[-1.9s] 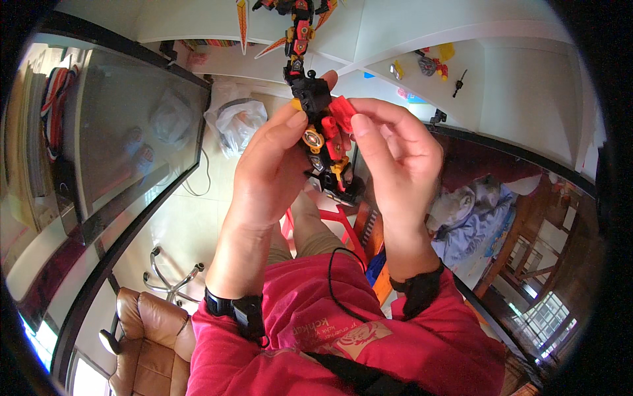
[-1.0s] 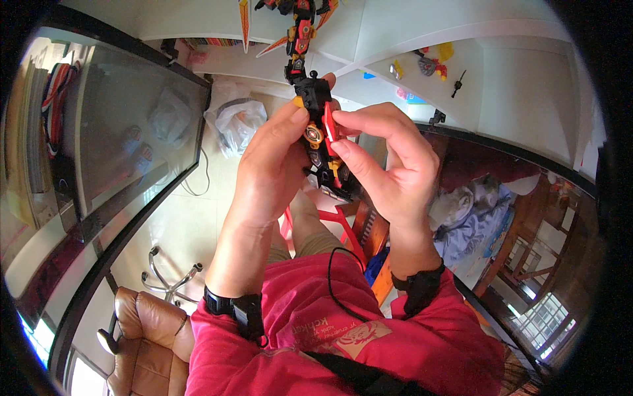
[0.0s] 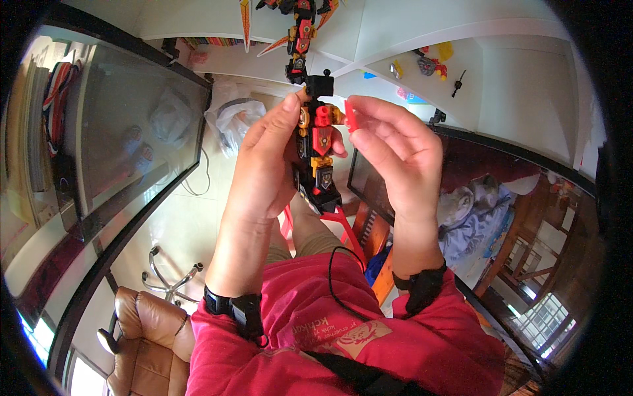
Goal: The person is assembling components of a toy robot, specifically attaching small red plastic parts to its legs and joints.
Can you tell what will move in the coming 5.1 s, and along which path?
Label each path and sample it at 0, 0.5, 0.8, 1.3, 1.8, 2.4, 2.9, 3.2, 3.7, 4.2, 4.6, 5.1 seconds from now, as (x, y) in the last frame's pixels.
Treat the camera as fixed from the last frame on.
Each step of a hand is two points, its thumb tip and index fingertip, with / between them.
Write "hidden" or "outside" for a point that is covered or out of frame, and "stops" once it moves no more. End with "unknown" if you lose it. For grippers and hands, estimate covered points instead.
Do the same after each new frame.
black, red and gold toy robot leg: (319, 142) (316, 145) (328, 129) (337, 127) (338, 129) (336, 121) (332, 107) (337, 108) (331, 121) (324, 116) (320, 121) (251, 117)
small red armor plate: (350, 116) (356, 120) (357, 114) (367, 106) (368, 115) (374, 117) (374, 103) (370, 116) (363, 135) (328, 134) (316, 130) hidden
left hand: (287, 96)/(323, 97) (277, 96)/(325, 102) (342, 134)/(327, 92) (356, 141)/(333, 95) (350, 142)/(331, 96) (346, 131)/(331, 90) (351, 129)/(328, 81) (359, 138)/(333, 83) (358, 145)/(327, 92) (335, 145)/(307, 99) (320, 136)/(298, 114) (274, 110)/(270, 113)
right hand: (360, 137)/(355, 96) (363, 137)/(344, 97) (358, 129)/(352, 92) (367, 127)/(378, 91) (366, 136)/(369, 107) (371, 134)/(375, 95) (367, 125)/(380, 84) (376, 125)/(385, 92) (374, 138)/(384, 117) (346, 139)/(353, 126) (325, 143)/(324, 133) (357, 78)/(348, 75)

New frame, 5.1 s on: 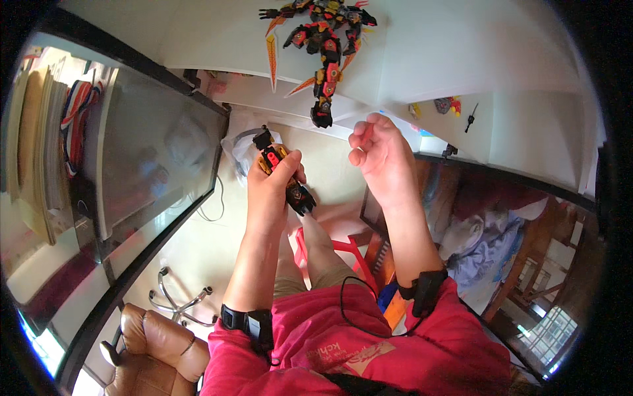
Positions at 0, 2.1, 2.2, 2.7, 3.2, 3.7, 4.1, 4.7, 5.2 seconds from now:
black, red and gold toy robot leg: (281, 168) outside stops
winged black and red toy robot: (322, 36) (342, 37) (347, 36) (332, 35) (407, 210) outside (305, 325) outside outside
small red armor plate: hidden hidden hidden hidden hidden (499, 318) (499, 318) (494, 335) (489, 348)
small red armor plate: (332, 71) hidden hidden hidden (472, 288) outside (439, 304) (423, 319) (410, 329)
left hand: (298, 154)/(294, 157) (321, 9)/(351, 15) (326, 9)/(356, 17) (316, 42)/(327, 21) outside/(338, 68) unknown
right hand: (379, 125)/(370, 121) (335, 59)/(345, 56) (339, 64)/(349, 58) (352, 158)/(351, 143) (428, 306)/(404, 241) (434, 334)/(454, 330) (438, 330)/(467, 338) (436, 360)/(455, 372) (432, 363)/(441, 388)

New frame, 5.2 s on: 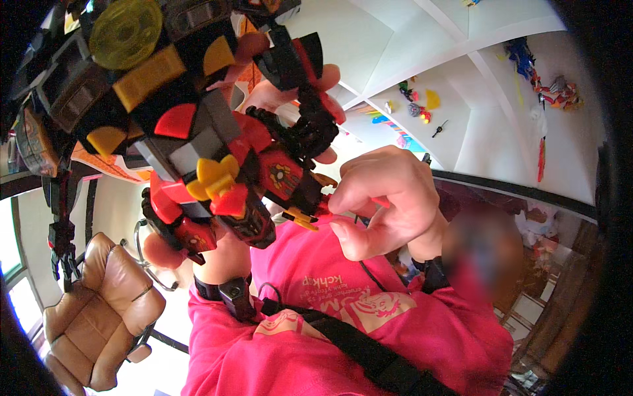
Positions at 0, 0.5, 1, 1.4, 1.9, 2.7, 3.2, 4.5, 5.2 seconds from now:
winged black and red toy robot: (188, 144) (189, 108) (192, 80) (195, 63) (223, 72) (216, 68) (223, 66) (220, 68) (226, 64)
small red armor plate: (381, 202) (354, 168) (357, 156) (360, 145) (345, 154) (414, 160) (409, 173) (397, 179) (398, 177)
small red armor plate: (323, 205) (290, 199) (260, 193) (297, 147) (299, 156) (356, 187) (346, 203) (335, 217) (333, 214)
right hand: (334, 220)/(327, 202) (313, 217)/(307, 148) (271, 227)/(254, 186) (313, 167)/(312, 105) (304, 160)/(302, 135) (363, 200)/(371, 168) (352, 219)/(360, 190) (343, 224)/(345, 197) (343, 213)/(342, 195)

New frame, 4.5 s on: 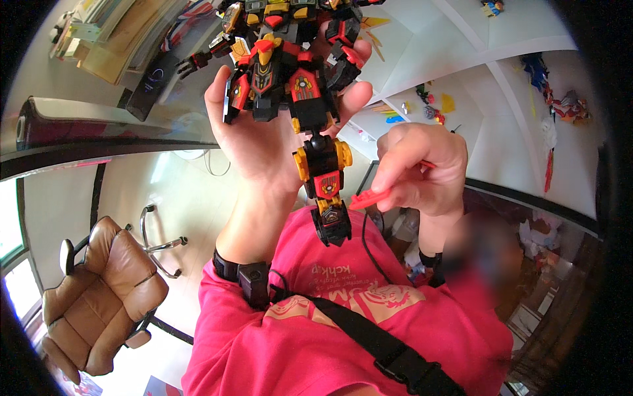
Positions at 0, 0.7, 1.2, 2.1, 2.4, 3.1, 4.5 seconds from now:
winged black and red toy robot: (269, 49) (275, 47) (299, 49) (292, 45) (289, 44) (312, 44) (295, 44)
small red armor plate: (427, 165) (430, 163) hidden hidden (450, 139) hidden (409, 145)
small red armor plate: (370, 198) (370, 194) (383, 177) (414, 174) (402, 174) (387, 173) (352, 129)
left hand: (215, 70)/(310, 18) (215, 65)/(308, 13) (219, 58)/(323, 15) unknown
right hand: (377, 204)/(379, 180) (379, 193)/(378, 177) (391, 165)/(389, 152) (421, 155)/(410, 149) (412, 153)/(404, 142) (401, 164)/(397, 146) (361, 139)/(365, 125)

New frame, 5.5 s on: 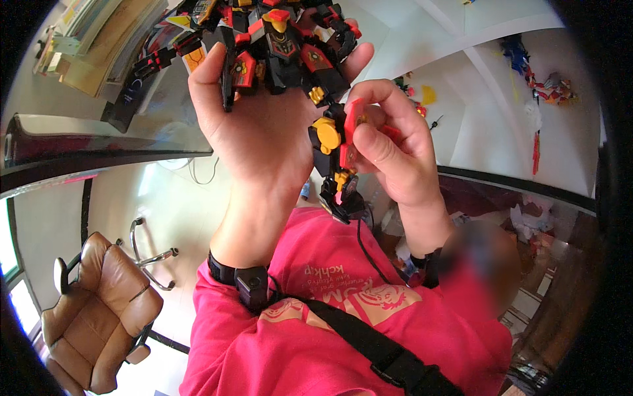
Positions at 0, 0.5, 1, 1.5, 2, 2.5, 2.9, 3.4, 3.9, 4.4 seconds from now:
winged black and red toy robot: (275, 28) (283, 25) (285, 17) (286, 16) (299, 31) (310, 42) (319, 42) (321, 51) (331, 50) (317, 20)
small red armor plate: (353, 121) (369, 126) (355, 115) (340, 105) (345, 111) (352, 119) (354, 122) (341, 120) (339, 112) (322, 86)
left hand: (209, 51)/outside (219, 43)/outside (215, 49)/outside (216, 51)/outside (238, 57)/(299, 7) (240, 61)/(303, 15) (241, 61)/(309, 12) (272, 55)/(331, 38) (296, 55)/(309, 47) (301, 25)/(315, 33)
right hand: (356, 131)/(347, 103) (365, 127)/(365, 94) (361, 119)/(338, 111) (351, 111)/(328, 108) (355, 109)/(332, 120) (354, 118)/(334, 149) (358, 127)/(335, 152) (345, 129)/(324, 132) (347, 121)/(330, 117) (339, 76)/(324, 75)

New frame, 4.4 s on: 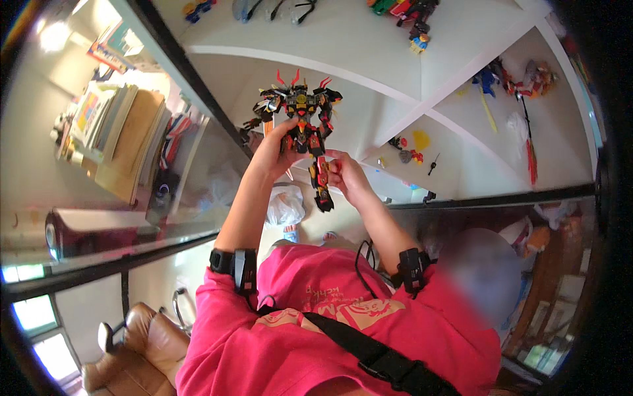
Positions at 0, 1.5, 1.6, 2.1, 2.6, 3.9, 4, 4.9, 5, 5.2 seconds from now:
black, red and gold toy robot leg: hidden (277, 97) (270, 99) (259, 104) (359, 193) (396, 178) (398, 179) (409, 195) stops
winged black and red toy robot: (301, 124) (324, 105) stops
small red armor plate: (322, 165) hidden (326, 119) stops
small black plastic piece: hidden hidden hidden (388, 126) (388, 126) (423, 164) (426, 168) (425, 204) stops
left hand: (292, 119)/(305, 121) (283, 101)/(273, 82) (271, 102)/(260, 82) (264, 113)/(256, 116) (363, 197)/(364, 194) (393, 176)/(399, 172) (396, 178)/(402, 173) (413, 208)/(419, 186) stops
right hand: (336, 152)/(323, 154) (315, 137)/(331, 134) (314, 136)/(332, 132) (308, 165)/(307, 161) (382, 191)/(377, 186) (426, 165)/(423, 171) (428, 170)/(424, 175) (418, 214)/(424, 200) (418, 214)/(424, 200) (417, 210)/(423, 195)

